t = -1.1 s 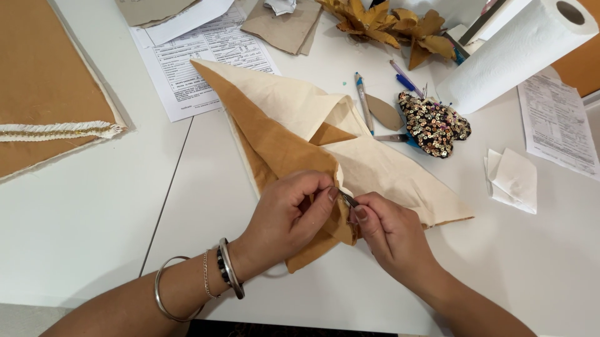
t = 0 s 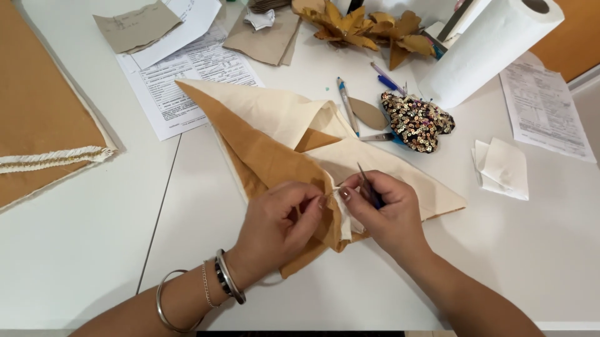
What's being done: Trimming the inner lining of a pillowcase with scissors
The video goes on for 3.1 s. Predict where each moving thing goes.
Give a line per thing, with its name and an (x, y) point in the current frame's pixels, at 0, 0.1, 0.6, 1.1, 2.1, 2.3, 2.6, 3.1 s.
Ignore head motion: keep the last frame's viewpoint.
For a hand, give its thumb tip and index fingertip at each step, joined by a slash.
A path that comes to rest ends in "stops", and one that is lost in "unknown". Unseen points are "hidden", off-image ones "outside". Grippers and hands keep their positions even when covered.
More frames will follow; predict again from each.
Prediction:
small blue-handled scissors: (371, 191) (367, 197) (361, 192) (344, 221) (340, 205) (339, 204) (340, 206) (381, 207)
left hand: (319, 201)/(322, 202) (329, 205)/(321, 198) (323, 202)/(325, 204) (314, 195)/(312, 207) (317, 197)/(309, 216) (318, 200)/(324, 207) (320, 201)/(325, 211) (322, 204)/(321, 206)
right hand: (344, 194)/(347, 189) (338, 199)/(342, 192) (340, 195)/(339, 190) (353, 226)/(341, 227) (345, 211)/(343, 222) (343, 209)/(344, 224) (345, 209)/(348, 228) (346, 214)/(347, 192)

